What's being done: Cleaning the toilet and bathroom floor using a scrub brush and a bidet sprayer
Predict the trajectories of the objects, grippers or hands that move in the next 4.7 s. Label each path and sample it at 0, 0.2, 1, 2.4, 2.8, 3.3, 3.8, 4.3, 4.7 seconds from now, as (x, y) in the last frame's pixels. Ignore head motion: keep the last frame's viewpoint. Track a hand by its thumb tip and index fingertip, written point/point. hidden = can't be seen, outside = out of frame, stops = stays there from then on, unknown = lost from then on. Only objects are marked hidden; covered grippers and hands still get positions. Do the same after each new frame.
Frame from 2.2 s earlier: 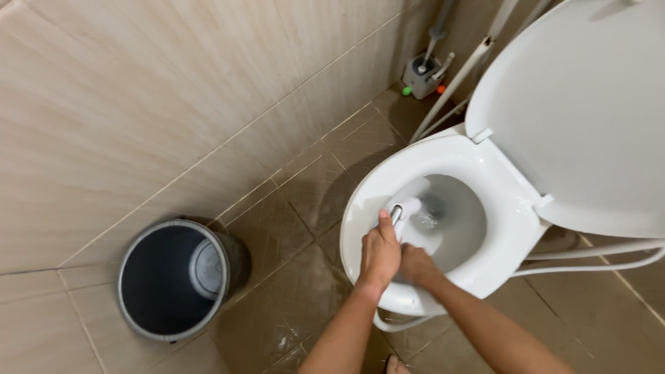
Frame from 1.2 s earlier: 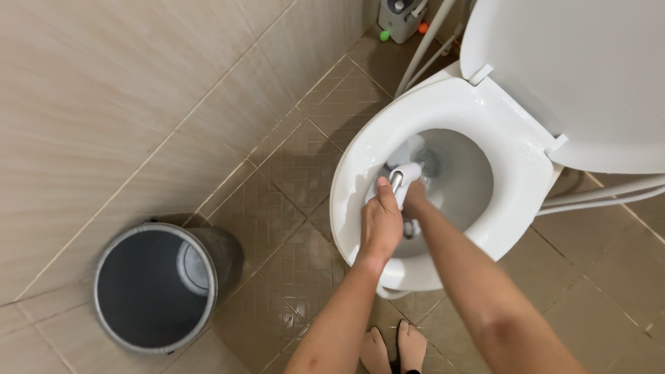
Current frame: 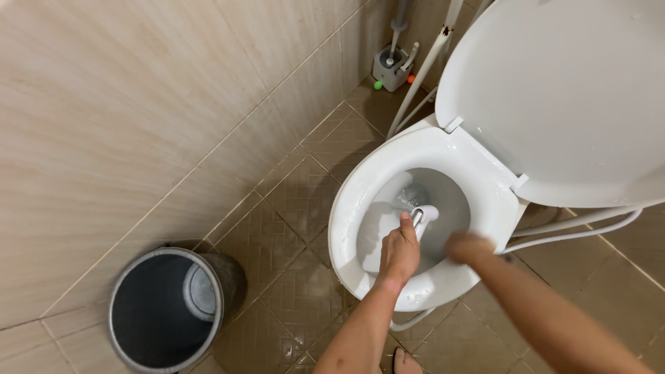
white bidet sprayer: (420, 220) (418, 221) (420, 216) outside outside outside outside outside outside
white and grey scrub brush: hidden hidden (436, 242) outside outside outside outside outside outside
left hand: (404, 215)/(420, 243) (404, 215)/(420, 243) (405, 212)/(422, 242) outside outside outside outside outside outside
right hand: (458, 259)/(455, 256) (442, 256)/(448, 257) (437, 249)/(451, 259) outside outside outside outside outside outside

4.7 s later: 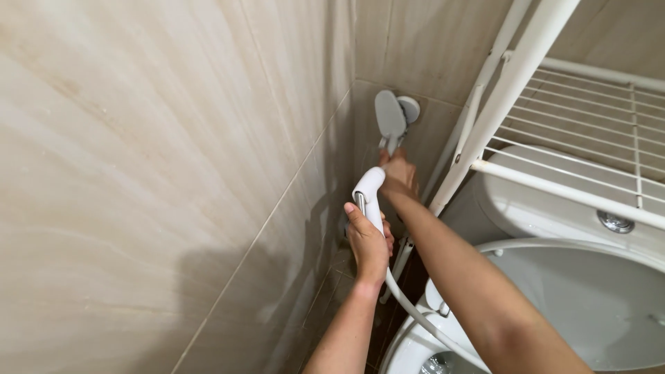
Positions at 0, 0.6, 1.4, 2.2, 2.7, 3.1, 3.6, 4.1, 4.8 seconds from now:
white bidet sprayer: (368, 194) (349, 204) (291, 225) (292, 248) (322, 246) (347, 219) (352, 211) (357, 210) (349, 213)
white and grey scrub brush: (391, 127) (363, 171) (313, 199) (344, 205) (334, 177) (350, 144) (340, 123) (360, 144) (356, 154)
left hand: (346, 204)/(386, 221) (328, 217)/(366, 233) (273, 238)/(314, 245) (272, 259)/(312, 261) (302, 253)/(341, 265) (328, 227)/(366, 241) (328, 223)/(366, 239) (335, 223)/(373, 240) (332, 228)/(369, 242)
right hand: (382, 156)/(387, 164) (366, 192)/(371, 198) (331, 208)/(330, 235) (354, 235)/(361, 248) (356, 169)/(366, 157) (371, 105)/(377, 107) (387, 113)/(385, 118) (372, 102)/(374, 91) (371, 124)/(369, 128)

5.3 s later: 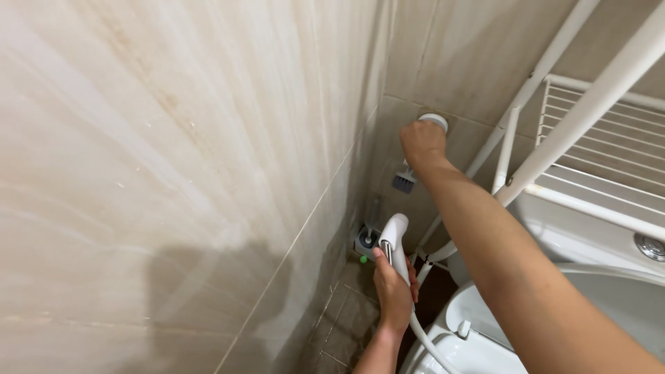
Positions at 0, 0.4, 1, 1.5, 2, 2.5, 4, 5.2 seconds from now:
white bidet sprayer: (393, 236) (397, 242) (486, 322) outside outside outside outside hidden
white and grey scrub brush: (405, 177) (389, 197) stops
left hand: (373, 250)/(409, 269) (378, 258)/(416, 276) (505, 360)/(521, 350) outside outside outside outside (596, 314)/(576, 277)
right hand: (414, 137)/(411, 138) (389, 148)/(400, 110) (486, 355)/(502, 336) outside outside outside outside (585, 271)/(558, 247)

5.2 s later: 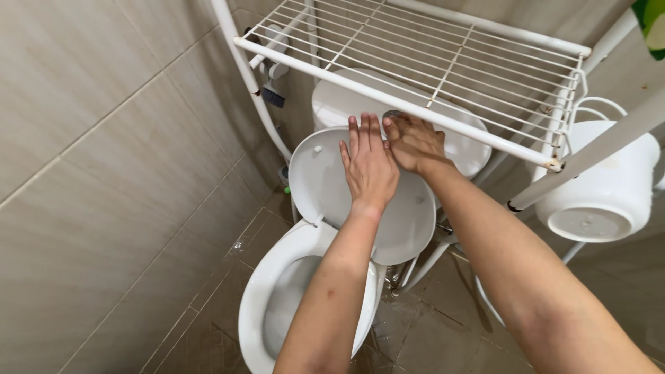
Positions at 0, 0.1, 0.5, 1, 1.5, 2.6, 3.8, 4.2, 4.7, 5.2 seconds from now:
left hand: (385, 148)/(371, 119) (384, 147)/(375, 122) (384, 145)/(378, 120) (382, 149)/(378, 123) (382, 150)/(379, 125) (396, 150)/(381, 126) outside/(370, 369) outside outside outside
right hand: (386, 120)/(392, 119) (386, 122)/(390, 120) (386, 122)/(391, 118) (387, 122)/(395, 122) (389, 123)/(395, 126) (401, 177)/(408, 136) outside/(438, 363) outside outside outside

